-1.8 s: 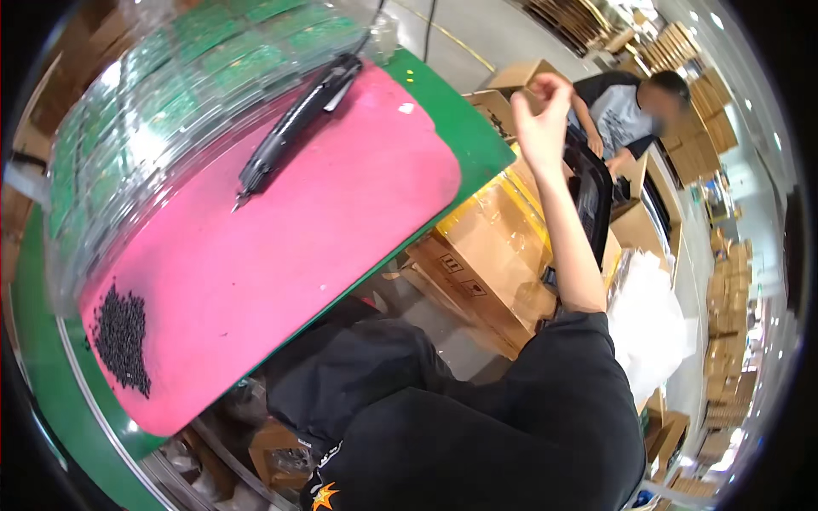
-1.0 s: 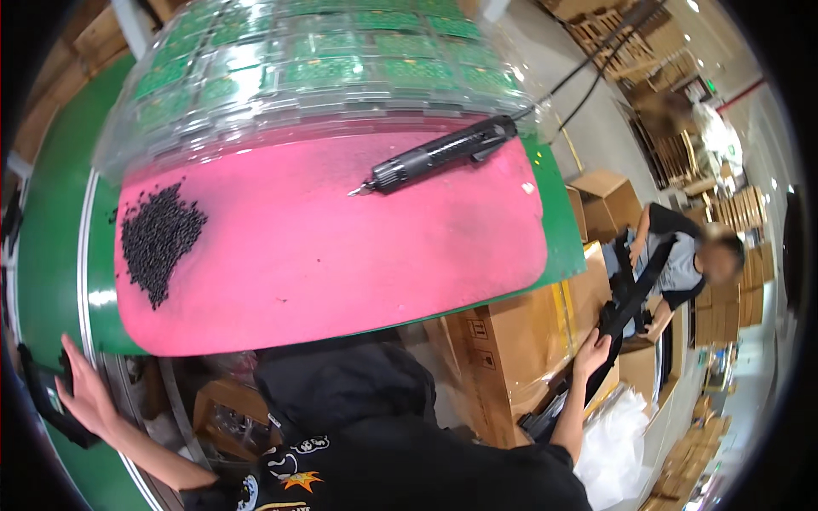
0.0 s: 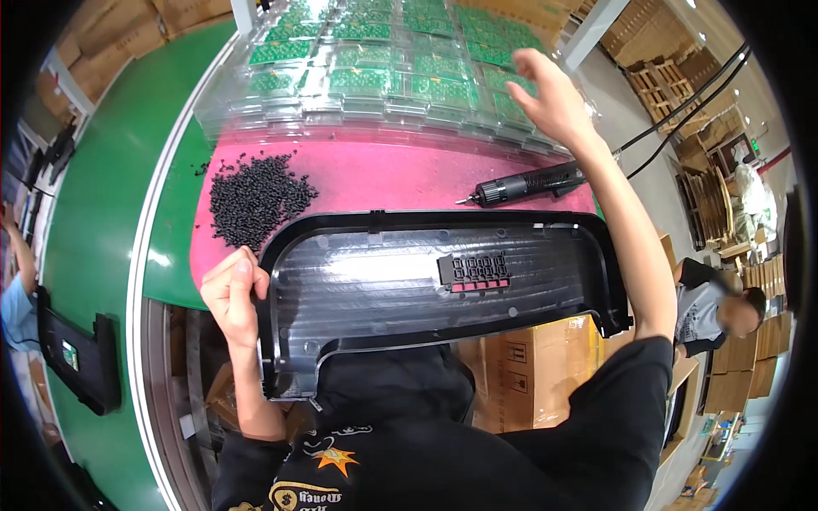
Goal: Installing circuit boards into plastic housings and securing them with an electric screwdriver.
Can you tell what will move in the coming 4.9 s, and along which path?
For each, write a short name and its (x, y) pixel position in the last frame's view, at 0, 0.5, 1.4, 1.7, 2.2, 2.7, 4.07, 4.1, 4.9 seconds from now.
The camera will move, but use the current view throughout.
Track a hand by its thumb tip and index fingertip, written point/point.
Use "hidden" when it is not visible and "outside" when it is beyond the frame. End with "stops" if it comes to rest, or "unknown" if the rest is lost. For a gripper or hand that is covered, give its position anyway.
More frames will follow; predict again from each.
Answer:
green circuit board: hidden (488, 42) (506, 181) (467, 233) (455, 242) (455, 238) (451, 223) stops
black electric screwdriver: (530, 185) (530, 185) (530, 185) (530, 185) (530, 185) (530, 185) (520, 100) (526, 101) (538, 164)
handful of small black screws: hidden hidden hidden hidden hidden hidden (226, 202) (227, 199) (426, 170)
left hand: (246, 256)/(259, 288) (249, 259)/(262, 290) (440, 227)/(445, 151) (426, 256)/(428, 208) (414, 264)/(416, 214) (404, 261)/(409, 199) (230, 205)/(231, 198) (229, 201)/(230, 193) (425, 175)/(416, 179)
right hand: (514, 84)/(516, 58) (501, 61)/(472, 23) (565, 201)/(545, 127) (506, 255)/(507, 208) (493, 260)/(493, 213) (493, 258)/(496, 207) (527, 67)/(505, 55) (542, 61)/(515, 47) (663, 176)/(616, 104)

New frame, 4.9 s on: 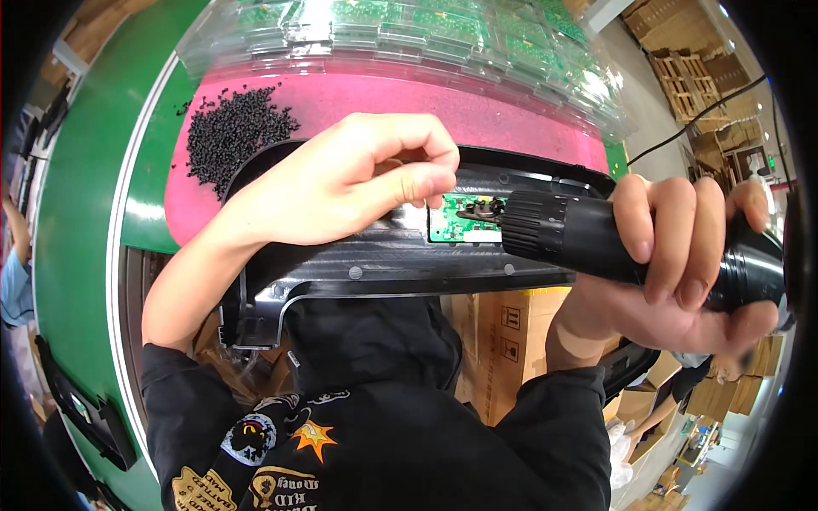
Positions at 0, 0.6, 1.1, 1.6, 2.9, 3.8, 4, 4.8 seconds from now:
black electric screwdriver: (633, 243) (588, 179) (640, 181) (636, 162) (602, 219) (590, 150) (579, 121) (587, 206)
handful of small black screws: (450, 179) (443, 185) hidden hidden (455, 203) hidden hidden (452, 199)
left hand: (448, 187)/(434, 190) (425, 198)/(430, 175) (435, 203)/(441, 188) (424, 236)/(427, 218) (446, 216)/(448, 203) (427, 164)/(406, 165) (431, 161)/(391, 167) (433, 218)/(423, 196)
right hand: (758, 347)/(761, 217) (742, 319)/(689, 93) (707, 179)/(649, 121) (664, 137)/(619, 118) (754, 289)/(726, 197) (648, 147)/(557, 97) (584, 101)/(517, 85) (751, 254)/(691, 153)

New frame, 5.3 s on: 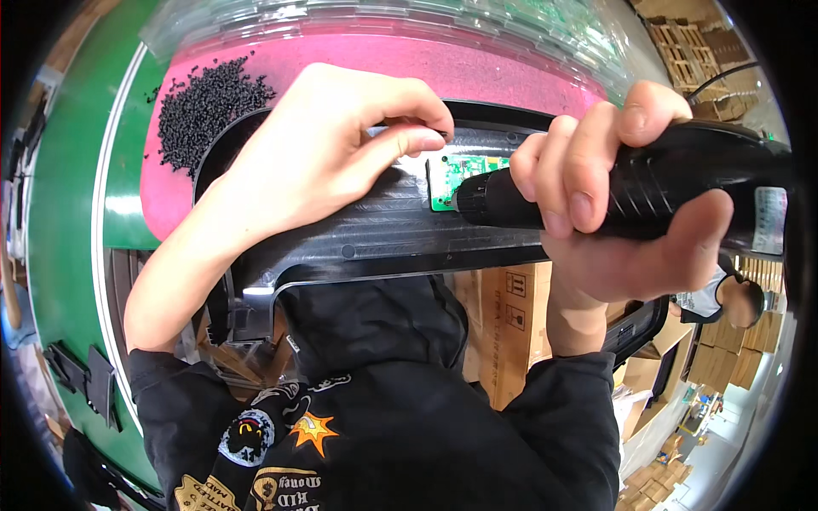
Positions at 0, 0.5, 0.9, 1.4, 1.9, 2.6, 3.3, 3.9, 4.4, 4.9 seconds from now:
black plastic housing: (409, 224) (409, 224) (409, 224) (409, 224) (409, 224) (409, 224) (415, 200) (214, 103) (15, 229) (46, 238)
black plastic housing: hidden hidden hidden hidden hidden hidden hidden (659, 358) (659, 358) (639, 342)
green circuit board: (460, 176) (460, 176) (460, 176) (460, 176) (460, 176) (460, 176) (490, 188) (181, 84) (86, 175) (47, 240)
black electric screwdriver: (626, 185) (600, 153) (602, 190) (634, 215) (675, 205) (665, 155) (594, 103) stops
left hand: (431, 134)/(436, 129) (418, 134)/(412, 128) (426, 212)/(411, 178) (435, 204)/(423, 169) (410, 170)/(392, 154) (381, 103)/(362, 98) (234, 286)/(267, 248) (97, 381)/(96, 310) (55, 315)/(54, 266) (56, 246)/(67, 205)
right hand: (752, 218)/(631, 96) (635, 177)/(526, 86) (763, 292)/(698, 135) (753, 369)/(748, 210) (762, 232)/(694, 138) (700, 149)/(634, 105) (709, 409)/(711, 426) unknown

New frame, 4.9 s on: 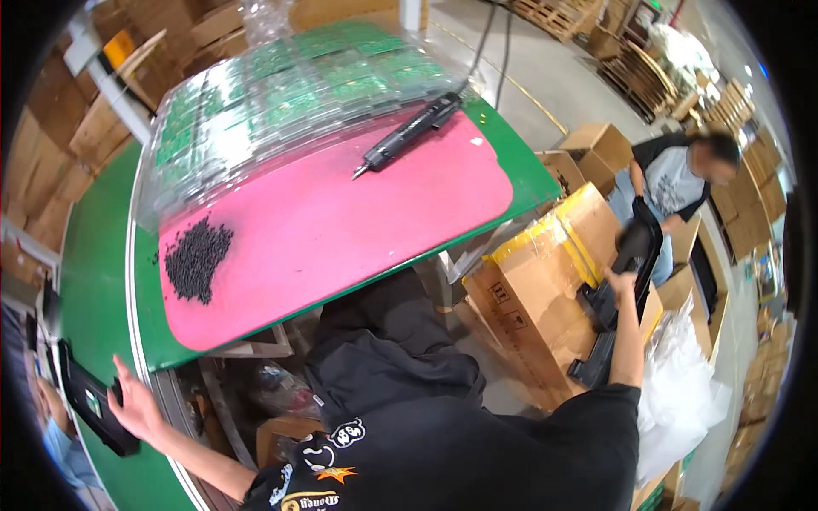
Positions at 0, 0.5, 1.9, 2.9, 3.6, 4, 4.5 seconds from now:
black plastic housing: (92, 402) (101, 441) stops
black plastic housing: (633, 255) (615, 257) (331, 253) stops
green circuit board: (93, 404) (91, 438) stops
green circuit board: hidden hidden (205, 105) (186, 190) (320, 184) (330, 212) (329, 214)
left hand: (103, 411)/(101, 381) (150, 313)/(153, 300) (206, 309)/(220, 334) (212, 217)/(203, 184) (294, 222)/(296, 170) (307, 248)/(303, 206) (312, 252)/(306, 207)
right hand: (584, 261)/(609, 261) (588, 262)/(593, 264) (209, 117)/(193, 94) (206, 159)/(195, 113) (372, 194)/(358, 153) (378, 219)/(360, 186) (380, 219)/(361, 185)

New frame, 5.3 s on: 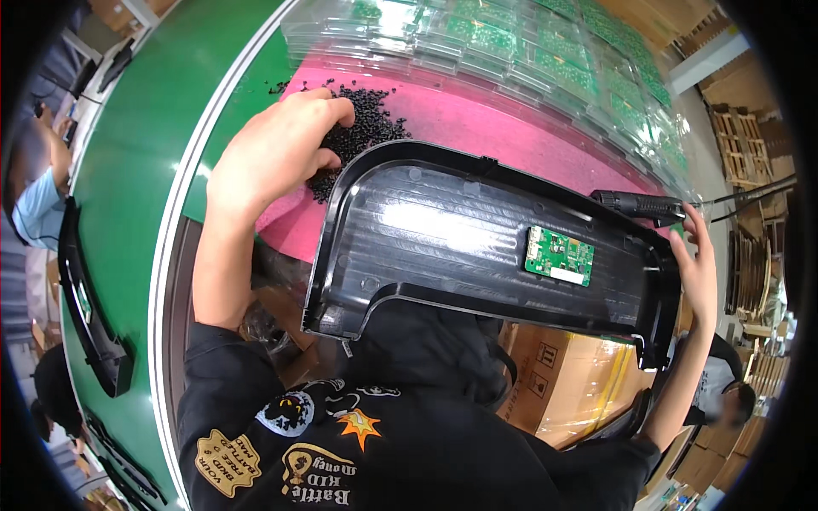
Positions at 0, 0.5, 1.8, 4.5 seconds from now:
black electric screwdriver: (642, 206) (660, 173) (682, 326) (660, 286)
handful of small black screws: (340, 138) (369, 100) (568, 237) hidden
left hand: (325, 145)/(339, 116) (362, 107)/(362, 96) (549, 236)/(565, 227) (566, 253)/(538, 253)
right hand: (677, 234)/(686, 206) (696, 159)/(705, 146) (733, 452)/(766, 373) (750, 382)/(759, 297)

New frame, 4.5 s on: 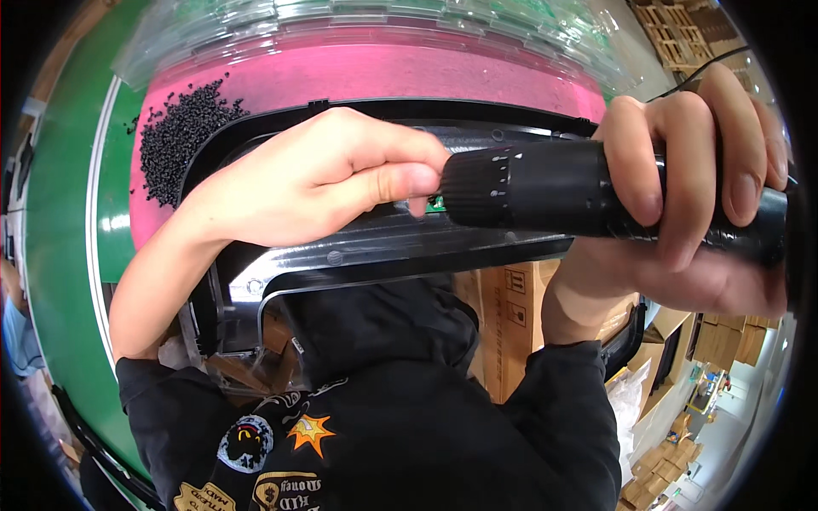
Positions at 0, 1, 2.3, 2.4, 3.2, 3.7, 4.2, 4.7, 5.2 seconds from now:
black electric screwdriver: (607, 192) (595, 98) (595, 174) (595, 183) (591, 178) (583, 182) (602, 201) (667, 191) (662, 169)
handful of small black screws: hidden hidden (423, 149) (422, 158) hidden hidden (427, 180) hidden hidden
left hand: (445, 187)/(421, 196) (380, 103)/(392, 91) (400, 169)/(392, 149) (402, 174)/(395, 155) (393, 162)/(413, 144) (398, 185)/(422, 153) (411, 185)/(437, 151) (380, 204)/(417, 163) (370, 132)/(391, 91)
right hand: (771, 317)/(767, 191) (757, 123)/(593, 9) (771, 298)/(687, 113) (764, 305)/(654, 93) (743, 310)/(606, 118) (733, 319)/(587, 121) (763, 340)/(734, 180) (759, 229)/(682, 130) (734, 194)/(626, 98)

